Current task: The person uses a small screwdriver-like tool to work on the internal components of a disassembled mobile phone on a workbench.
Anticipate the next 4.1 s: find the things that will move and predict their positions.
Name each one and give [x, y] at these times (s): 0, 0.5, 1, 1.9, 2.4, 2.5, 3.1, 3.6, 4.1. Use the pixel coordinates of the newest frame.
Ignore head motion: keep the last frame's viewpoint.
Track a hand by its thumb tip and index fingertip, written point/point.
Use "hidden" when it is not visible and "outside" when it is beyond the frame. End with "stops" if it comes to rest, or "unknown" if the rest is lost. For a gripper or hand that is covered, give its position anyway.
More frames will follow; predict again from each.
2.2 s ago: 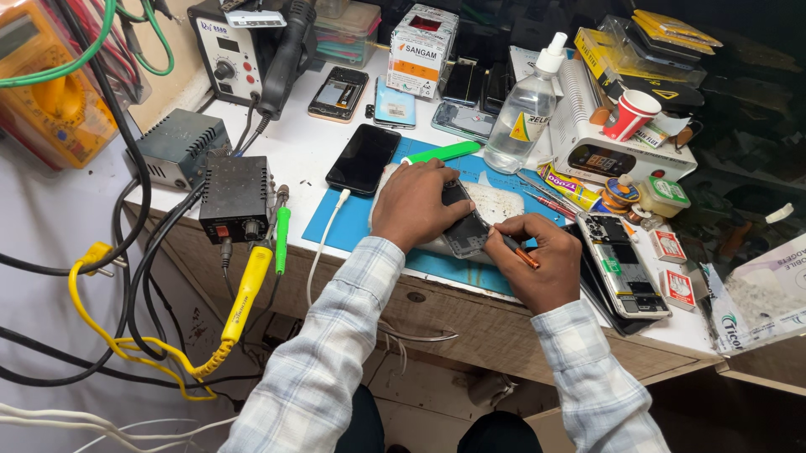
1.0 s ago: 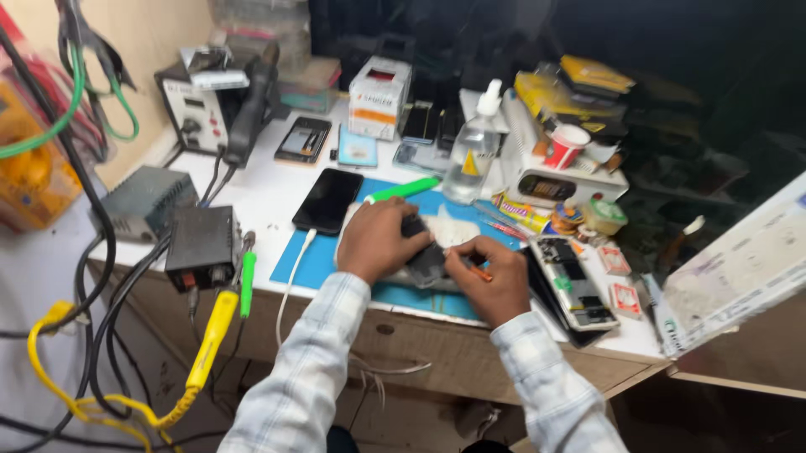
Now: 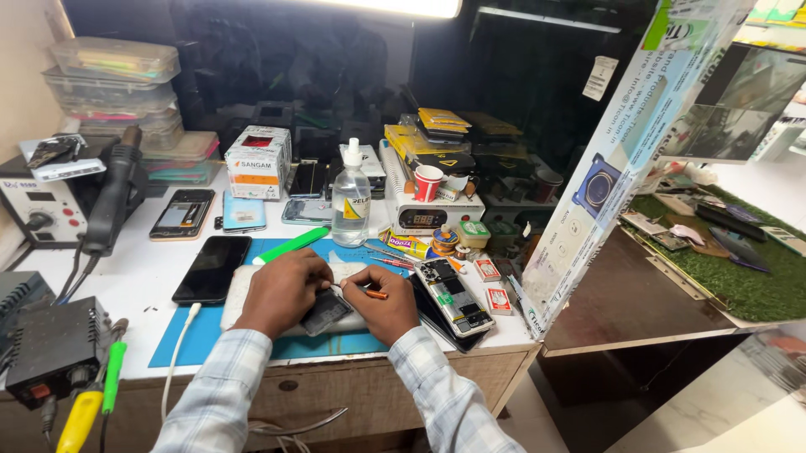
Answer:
orange-handled precision blade tool: [366, 291] [369, 290] [365, 298] [350, 303] [355, 303] [354, 302] [353, 292] stops
left hand: [323, 283]/[326, 280] [312, 267]/[312, 265] [303, 258]/[280, 240] [312, 271]/[291, 246] [311, 269]/[290, 250] [310, 269]/[291, 249] [309, 270]/[289, 251] [307, 269]/[292, 248] [320, 277]/[322, 277]
right hand: [344, 285]/[349, 288] [346, 284]/[351, 287] [345, 291]/[348, 288] [330, 298]/[341, 294] [335, 297]/[343, 291] [331, 297]/[341, 291] [334, 282]/[342, 282] [326, 290]/[336, 290] [330, 289]/[338, 290]

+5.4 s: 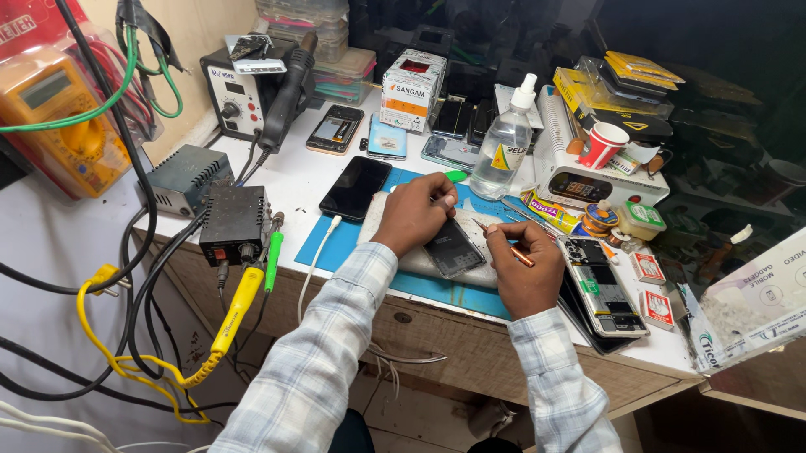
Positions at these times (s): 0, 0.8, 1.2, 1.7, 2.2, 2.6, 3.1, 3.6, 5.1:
orange-handled precision blade tool: [513, 250] [569, 255] [544, 250] [490, 260] [484, 254] [491, 252] [478, 248] [482, 253] [481, 244]
left hand: [452, 199]/[452, 202] [522, 180]/[481, 198] [470, 213]/[428, 167] [466, 279]/[440, 205] stops
right hand: [491, 230]/[493, 232] [563, 222]/[560, 229] [533, 217]/[526, 217] [468, 246]/[474, 244] [464, 240]/[469, 240] [470, 239]/[476, 240] [456, 240]/[467, 238] [459, 241]/[468, 241] [458, 232]/[463, 232]

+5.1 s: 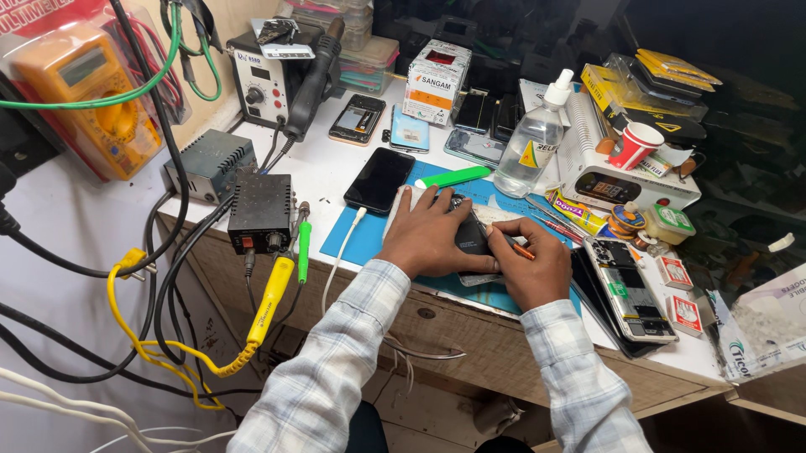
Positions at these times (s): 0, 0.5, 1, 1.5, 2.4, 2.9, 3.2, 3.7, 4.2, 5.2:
orange-handled precision blade tool: [514, 244] [518, 247] [511, 239] [519, 248] [522, 248] [517, 243] [517, 243] [519, 230] [549, 218] [516, 255]
left hand: [496, 278]/[466, 205] [497, 279]/[467, 204] [495, 280]/[465, 205] [496, 279]/[465, 204] [498, 279]/[465, 202] [498, 279]/[465, 202] [498, 279]/[465, 201] [500, 282]/[460, 189] [504, 280]/[457, 201] [480, 239]/[463, 201]
right hand: [491, 231]/[495, 231] [496, 232]/[501, 234] [487, 228]/[495, 226] [494, 237]/[500, 231] [495, 234]/[501, 234] [494, 230]/[499, 231] [494, 227]/[498, 228] [485, 225]/[497, 218] [530, 195]/[532, 202] [496, 237]/[508, 238]

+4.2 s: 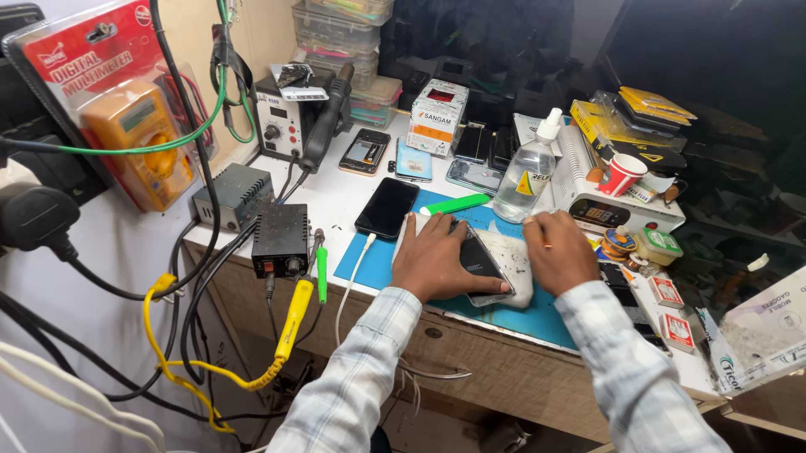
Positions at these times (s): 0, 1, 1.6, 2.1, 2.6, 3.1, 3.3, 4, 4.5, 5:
orange-handled precision blade tool: [545, 240] [516, 274] [521, 267] [532, 276] [526, 287] [529, 279] [528, 274] [520, 281] stops
dark phone back panel: [479, 259] [476, 268] [480, 266] [482, 274] [483, 283] stops
left hand: [505, 298]/[460, 225] [482, 260]/[465, 225] [477, 251]/[467, 225] [483, 260]/[471, 234] [485, 259]/[473, 244] stops
right hand: [527, 219]/[530, 225] [497, 258]/[508, 259] [504, 254]/[509, 244] [512, 260]/[517, 257] [503, 271]/[511, 269] [507, 266]/[515, 267] [507, 264]/[514, 264] [499, 266]/[507, 262] stops

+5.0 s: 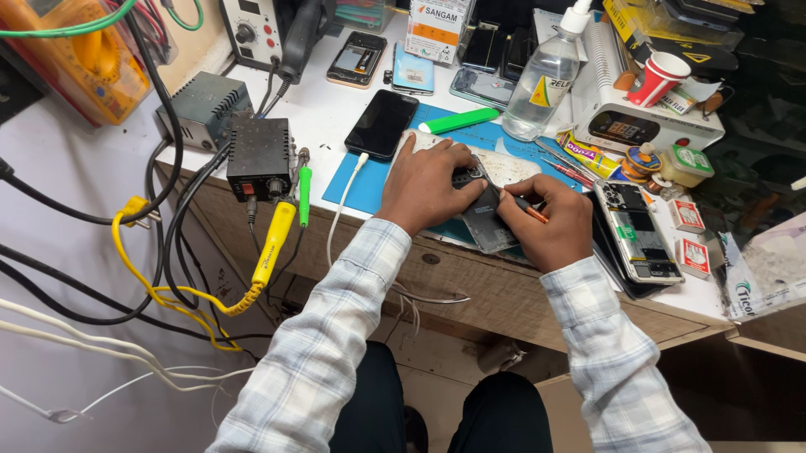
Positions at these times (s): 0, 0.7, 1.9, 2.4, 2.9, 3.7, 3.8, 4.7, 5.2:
orange-handled precision blade tool: [526, 208] [531, 212] [531, 206] [528, 206] [528, 204] [529, 201] [525, 200] [532, 192] [537, 194]
right hand: [501, 196]/[513, 191] [509, 202]/[511, 192] [506, 193]/[512, 188] [503, 193]/[511, 186] [502, 190]/[510, 182] [503, 191]/[509, 186] [500, 190]/[507, 185] [506, 184]/[512, 180] [507, 180]/[514, 181]

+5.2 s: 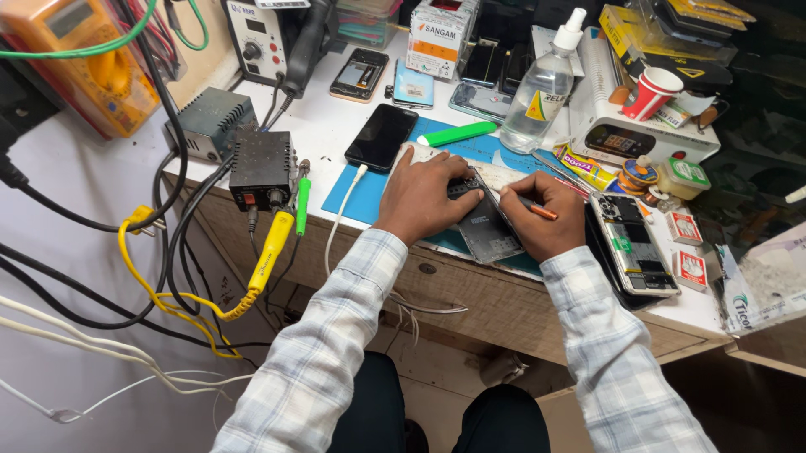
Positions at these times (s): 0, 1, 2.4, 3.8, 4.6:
orange-handled precision blade tool: [531, 206] [526, 202] [492, 170] [671, 145] [556, 131]
left hand: [479, 195]/[467, 178] [478, 196]/[466, 177] [474, 195]/[464, 175] [595, 158]/[586, 149] outside
right hand: [502, 193]/[509, 193] [499, 192]/[506, 196] [486, 183]/[494, 173] [659, 116]/[635, 125] [544, 128]/[560, 123]

